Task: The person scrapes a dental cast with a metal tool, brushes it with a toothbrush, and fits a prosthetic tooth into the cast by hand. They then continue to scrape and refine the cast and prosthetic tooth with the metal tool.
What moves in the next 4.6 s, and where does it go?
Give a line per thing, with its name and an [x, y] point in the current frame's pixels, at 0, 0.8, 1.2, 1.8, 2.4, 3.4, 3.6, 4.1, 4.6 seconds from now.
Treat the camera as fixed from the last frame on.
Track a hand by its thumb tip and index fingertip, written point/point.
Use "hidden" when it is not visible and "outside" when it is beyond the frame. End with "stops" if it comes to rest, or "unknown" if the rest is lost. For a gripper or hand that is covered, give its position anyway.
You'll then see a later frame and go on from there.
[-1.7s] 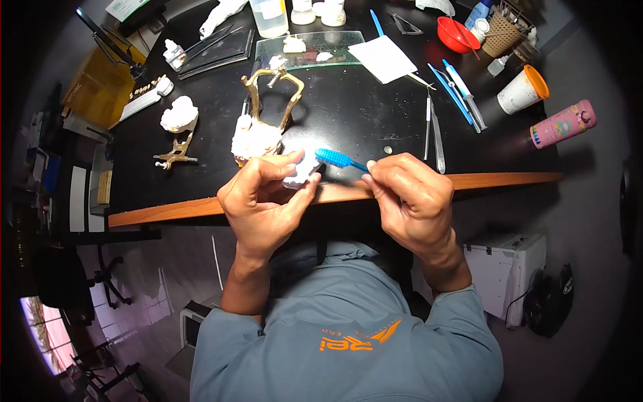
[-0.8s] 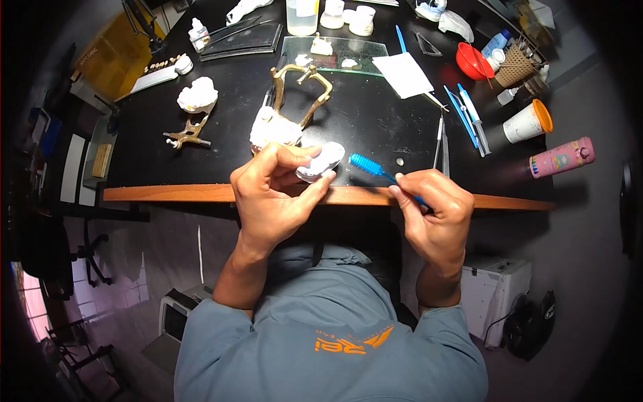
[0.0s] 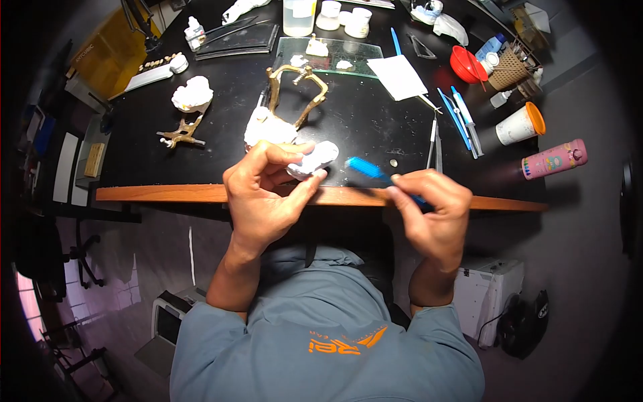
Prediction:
pale blue-white dental cast: [314, 160] [317, 161] [317, 163] [321, 171] [320, 172] [328, 174] [328, 173] [327, 175] [323, 175]
blue toothbrush: [384, 178] [471, 166] stops
small prosthetic tooth: [393, 163] hidden hidden [341, 168] [339, 172] [345, 166] stops
left hand: [320, 174]/[299, 159] [322, 173]/[306, 154] [323, 175]/[306, 155] [327, 184]/[314, 159] [329, 184]/[317, 161] [334, 190]/[313, 179] [334, 192]/[314, 178] [331, 194]/[312, 176] [329, 192]/[310, 173]
right hand: [394, 189]/[398, 179] [400, 164]/[398, 155] [389, 146]/[388, 145] [345, 176]/[346, 166] [346, 177]/[343, 168] [349, 171]/[350, 164] stops

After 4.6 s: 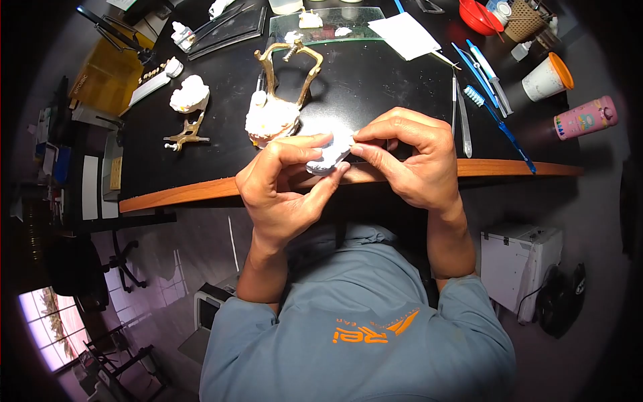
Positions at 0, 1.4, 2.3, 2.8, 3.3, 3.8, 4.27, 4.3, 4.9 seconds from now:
small prosthetic tooth: [352, 142] [353, 154] hidden hidden hidden [358, 158] [353, 157] [352, 157] [358, 144]
left hand: [342, 170]/[314, 153] [339, 178]/[316, 153] [343, 183]/[319, 161] [332, 164]/[303, 133] [331, 162]/[304, 132] [345, 182]/[312, 162] [342, 176]/[314, 156] [341, 176]/[313, 157] [341, 167]/[321, 137]
right hand: [359, 147]/[360, 138] [359, 159]/[360, 150] [360, 164]/[353, 144] [361, 157]/[349, 137] [357, 162]/[349, 137] [360, 161]/[357, 141] [359, 159]/[355, 148] [358, 159]/[354, 148] [362, 147]/[362, 142]

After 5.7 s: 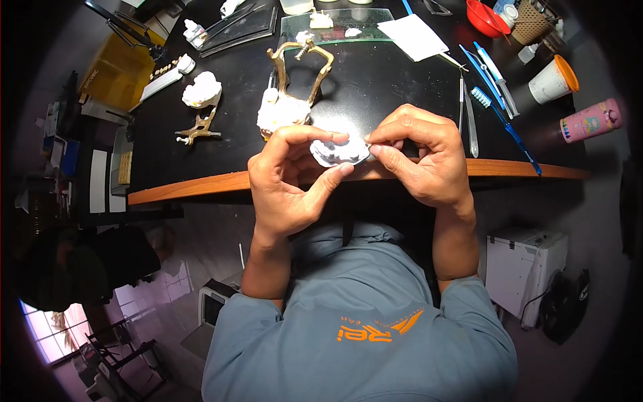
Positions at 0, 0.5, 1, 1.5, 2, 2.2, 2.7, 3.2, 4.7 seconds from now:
left hand: [350, 166]/[330, 135] [349, 161]/[328, 133] [351, 169]/[329, 146] [352, 167]/[332, 151] [352, 169]/[334, 155] [352, 169]/[334, 155] [360, 165]/[337, 159] [359, 169]/[334, 161] [342, 159]/[319, 128]
right hand: [378, 148]/[372, 141] [375, 145]/[364, 133] [379, 142]/[377, 136] [371, 149]/[370, 140] [372, 148]/[373, 139] [371, 149]/[371, 138] [372, 150]/[376, 141] [372, 143]/[374, 137] [364, 157]/[361, 142]

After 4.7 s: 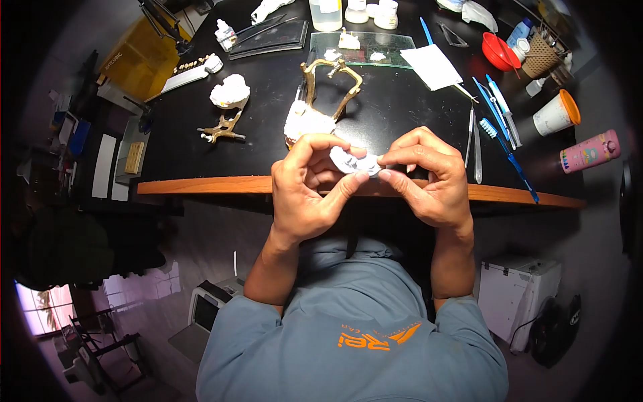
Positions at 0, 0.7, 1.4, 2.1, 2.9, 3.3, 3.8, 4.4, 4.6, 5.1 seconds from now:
pale blue-white dental cast: [355, 163] [356, 162] [390, 167] [388, 165] [385, 166] [390, 173] [380, 164] [376, 153] stops
left hand: [363, 174]/[346, 144] [358, 169]/[348, 138] [388, 188]/[375, 180] [393, 184]/[374, 153] [389, 184]/[373, 158] [387, 190]/[379, 175] [386, 180]/[372, 149] [372, 167]/[375, 129] [380, 167]/[383, 135] [376, 166]/[380, 138]
right hand: [382, 175]/[382, 161] [383, 184]/[382, 171] [405, 167]/[400, 137] [408, 166]/[402, 148] [404, 170]/[399, 146] [407, 172]/[401, 151] [401, 169]/[397, 146] [396, 162]/[395, 150] [399, 163]/[397, 151] [393, 166]/[390, 153]

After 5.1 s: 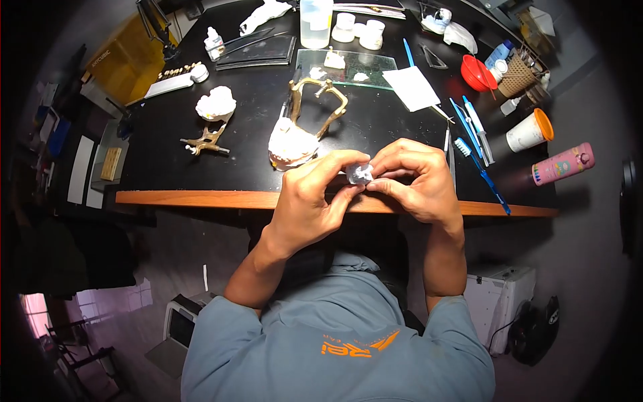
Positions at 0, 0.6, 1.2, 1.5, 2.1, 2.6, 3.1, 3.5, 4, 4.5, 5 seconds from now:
flat-handled metal scalpel: [452, 163] [452, 163] [452, 163] [452, 163] [452, 163] [459, 178] [487, 143] [471, 165] [463, 188] [419, 201] [417, 216]
left hand: [358, 184]/[364, 158] [358, 180]/[367, 153] [356, 172]/[373, 139] [357, 175]/[370, 143] [353, 176]/[359, 144] [351, 180]/[352, 141] [351, 182]/[349, 156] [349, 180]/[345, 154] [352, 184]/[346, 157] [348, 183]/[345, 151] [346, 184]/[349, 147]
right hand: [373, 184]/[372, 172] [372, 174]/[376, 158] [377, 174]/[378, 160] [378, 179]/[379, 162] [456, 164]/[448, 156] [463, 179]/[464, 175] [485, 145]/[482, 137] [476, 151]/[463, 150] [436, 181]/[440, 179] [387, 188]/[395, 181] [378, 193]/[392, 197]

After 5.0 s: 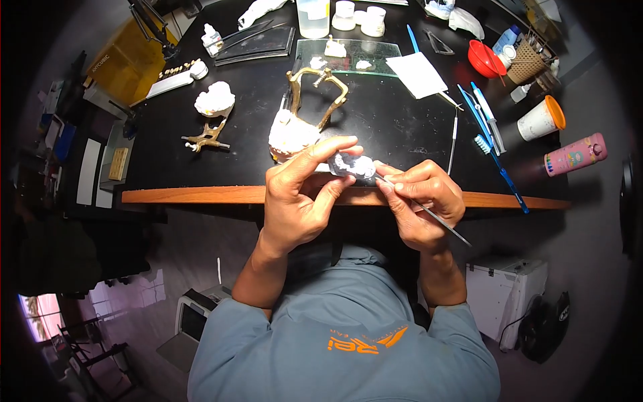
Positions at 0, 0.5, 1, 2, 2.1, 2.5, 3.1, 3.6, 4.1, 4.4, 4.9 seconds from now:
flat-handled metal scalpel: [423, 209] [425, 212] [432, 208] [428, 203] [428, 203] [432, 205] [435, 205] [433, 207] [438, 208] stops
left hand: [348, 176]/[349, 137] [349, 181]/[350, 156] [350, 178]/[353, 145] [349, 171]/[353, 128] [348, 172]/[351, 130] [351, 176]/[353, 138] [352, 177]/[353, 138] [353, 178]/[354, 143] [353, 181]/[353, 151] stops

